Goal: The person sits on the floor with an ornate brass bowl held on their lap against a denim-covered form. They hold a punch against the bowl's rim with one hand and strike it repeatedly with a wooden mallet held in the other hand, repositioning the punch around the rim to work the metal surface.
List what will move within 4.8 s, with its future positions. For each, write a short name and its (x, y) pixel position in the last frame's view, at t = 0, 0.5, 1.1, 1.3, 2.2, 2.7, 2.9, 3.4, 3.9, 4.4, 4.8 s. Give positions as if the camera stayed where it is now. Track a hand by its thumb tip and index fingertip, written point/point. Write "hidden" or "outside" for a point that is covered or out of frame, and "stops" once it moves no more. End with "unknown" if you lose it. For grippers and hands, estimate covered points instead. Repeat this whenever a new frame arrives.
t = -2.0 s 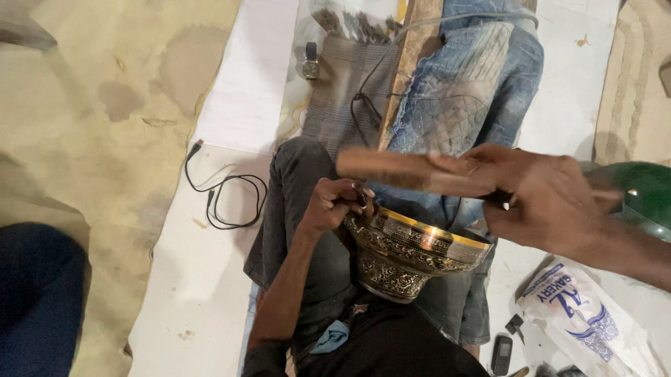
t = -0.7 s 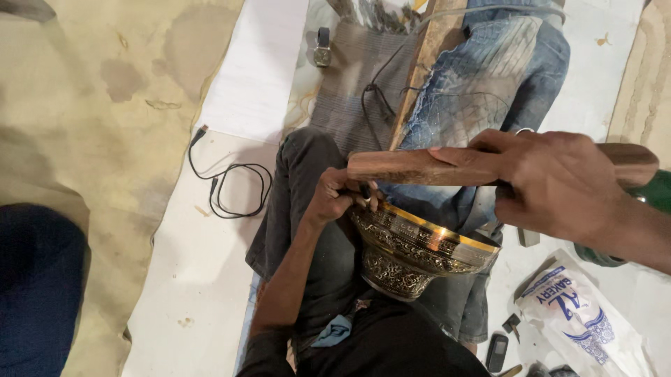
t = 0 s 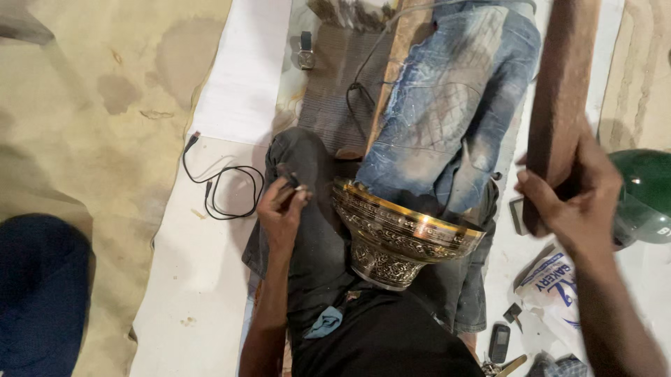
wooden mallet stick: (561, 99) (468, 267) (459, 273) (459, 263) (497, 263) (512, 261) (518, 261) (504, 262) (507, 262) (497, 258) (507, 261)
small metal punch: (289, 178) (432, 177) (440, 192) (442, 203) (441, 213) (445, 214) stops
left hand: (302, 186)/(294, 169) (429, 207)/(438, 178) (414, 202)/(438, 180) (412, 208)/(442, 193) (412, 224)/(449, 200) (409, 223)/(444, 205) (411, 217)/(451, 205) (412, 218)/(447, 206) (409, 215)/(449, 207) (414, 220)/(459, 203) (430, 226)/(452, 202)
right hand: (525, 172)/(540, 151) (448, 276)/(472, 244) (441, 283)/(468, 257) (444, 283)/(467, 253) (501, 294)/(520, 253) (505, 298)/(523, 252) (501, 293)/(529, 250) (499, 299)/(514, 254) (496, 294)/(515, 253) (497, 292)/(514, 257) (501, 291)/(520, 249)

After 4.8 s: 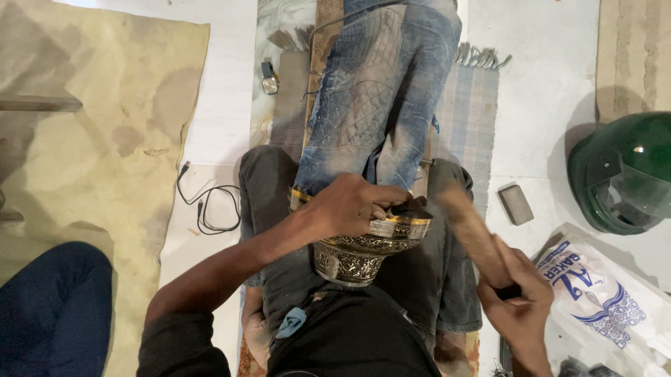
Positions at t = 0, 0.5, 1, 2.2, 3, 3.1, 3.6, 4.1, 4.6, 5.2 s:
wooden mallet stick: (484, 251) (475, 249) (474, 242) (471, 236) (492, 240) (474, 238) (464, 237) (475, 233) (480, 233) (455, 232)
small metal punch: (404, 206) (403, 206) (397, 205) (392, 204) (394, 200) (392, 200) (384, 201) (390, 199) (389, 200) (369, 202)
left hand: (389, 221)/(405, 195) (376, 215)/(403, 196) (372, 213)/(401, 197) (363, 210)/(399, 196) (362, 209)/(392, 192) (363, 209)/(391, 192) (364, 209)/(394, 194) (362, 211)/(388, 190) (368, 214)/(391, 194) (359, 206)/(381, 194)
right hand: (483, 284)/(495, 237) (478, 281)/(488, 233) (485, 281)/(492, 237) (488, 272)/(495, 225) (480, 273)/(489, 225) (479, 272)/(484, 226) (483, 272)/(490, 221) (477, 261)/(488, 217) (473, 263)/(477, 220) (472, 267)/(473, 221)

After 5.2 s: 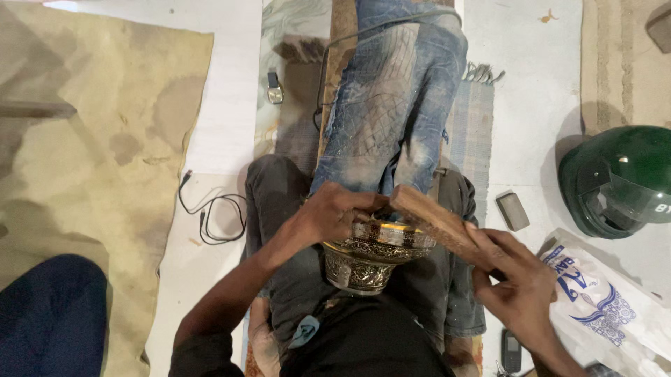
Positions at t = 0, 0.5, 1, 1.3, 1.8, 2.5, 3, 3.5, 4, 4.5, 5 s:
wooden mallet stick: (463, 239) (479, 237) (476, 240) (466, 236) (483, 234) (488, 230) (479, 233) (474, 224) (478, 228) (474, 221) (480, 227)
left hand: (369, 215)/(392, 202) (353, 214)/(391, 201) (352, 214)/(388, 199) (360, 215)/(387, 200) (351, 213)/(385, 196) (355, 210)/(387, 196) (361, 214)/(389, 197) (365, 215)/(384, 195) (353, 210)/(379, 195) (351, 213)/(380, 196) (348, 209)/(372, 195)
right hand: (480, 272)/(482, 228) (480, 267)/(481, 221) (481, 262)/(479, 221) (481, 268)/(480, 221) (480, 262)/(483, 216) (481, 253)/(483, 210) (492, 257)/(479, 214) (489, 252)/(474, 209) (495, 255)/(478, 207) (488, 246)/(474, 203) (487, 250)/(472, 202)

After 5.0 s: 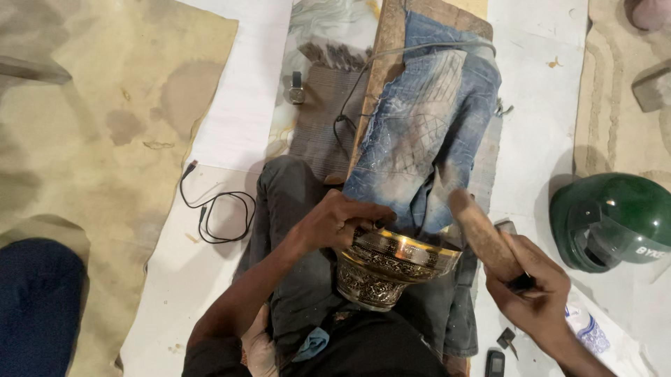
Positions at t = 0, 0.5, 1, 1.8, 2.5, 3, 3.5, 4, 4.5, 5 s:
wooden mallet stick: (495, 253) (475, 250) (476, 250) (474, 239) (440, 239) (453, 249) (451, 248) (475, 231) (477, 238) (482, 226)
small metal punch: (382, 222) (384, 222) (374, 222) (375, 215) (369, 203) (366, 205) (368, 210) (377, 215) (373, 217) (374, 211)
left hand: (361, 220)/(390, 209) (357, 220)/(390, 212) (356, 221)/(385, 209) (364, 208)/(386, 203) (359, 209)/(378, 198) (368, 218)/(377, 198) (358, 213)/(377, 199) (360, 212)/(387, 203) stops
right hand: (497, 276)/(492, 229) (494, 275)/(480, 231) (488, 273)/(473, 234) (491, 265)/(474, 219) (435, 275)/(434, 239) (440, 290)/(454, 236) (449, 286)/(456, 231) (479, 263)/(476, 210) (495, 264)/(472, 214) (499, 257)/(474, 216)

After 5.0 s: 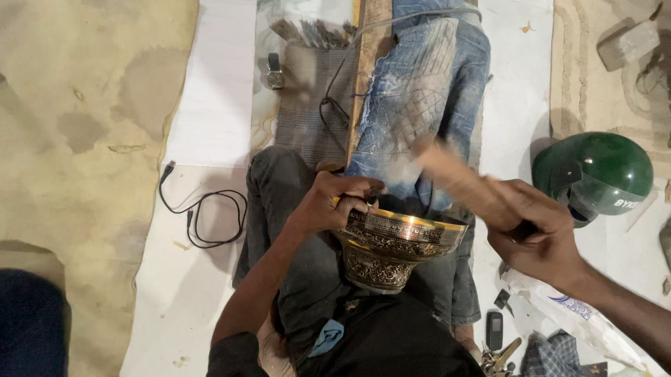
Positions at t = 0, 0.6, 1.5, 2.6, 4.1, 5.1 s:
wooden mallet stick: (484, 199) (470, 205) (470, 192) (474, 183) (469, 169) (494, 175)
small metal punch: (372, 196) (369, 198) (364, 195) (358, 196) (352, 193) (285, 201)
left hand: (356, 195)/(380, 186) (359, 196)/(379, 188) (359, 194)/(374, 182) (353, 191)/(369, 185) (337, 194)/(365, 185) (302, 187)/(310, 179)
right hand: (503, 228)/(476, 190) (490, 230)/(465, 181) (485, 219)/(461, 169) (487, 200)/(455, 150) (483, 186)/(430, 153) (465, 206)/(466, 201)

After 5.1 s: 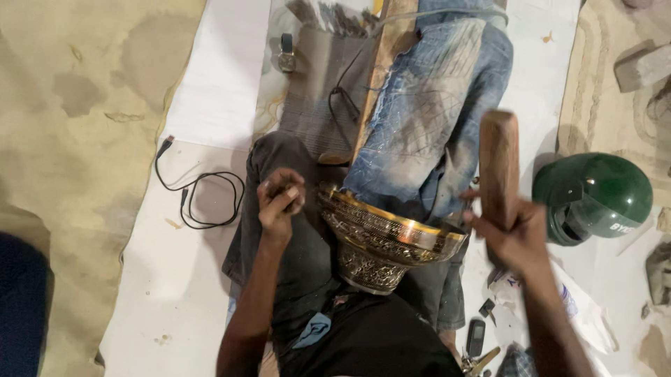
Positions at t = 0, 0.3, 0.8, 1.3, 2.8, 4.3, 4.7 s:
wooden mallet stick: (499, 186) (443, 221) (485, 238) (489, 247) (480, 248) (487, 274) (500, 270)
small metal punch: (285, 190) (306, 186) (327, 213) (330, 209) (366, 210) (429, 232) (431, 231)
ornate brass bowl: (386, 241) (378, 242) (395, 263) (403, 262) (387, 249) stops
left hand: (304, 177)/(313, 169) (332, 176)/(330, 175) (351, 220)/(346, 212) (364, 219)/(355, 217) (369, 222)/(381, 201) (404, 247)/(437, 221) (398, 249)/(435, 218)
right hand: (466, 214)/(467, 209) (422, 237)/(430, 235) (448, 249)/(450, 234) (450, 243)/(451, 222) (435, 239)/(444, 235) (493, 308)/(502, 267) (502, 304)/(513, 260)

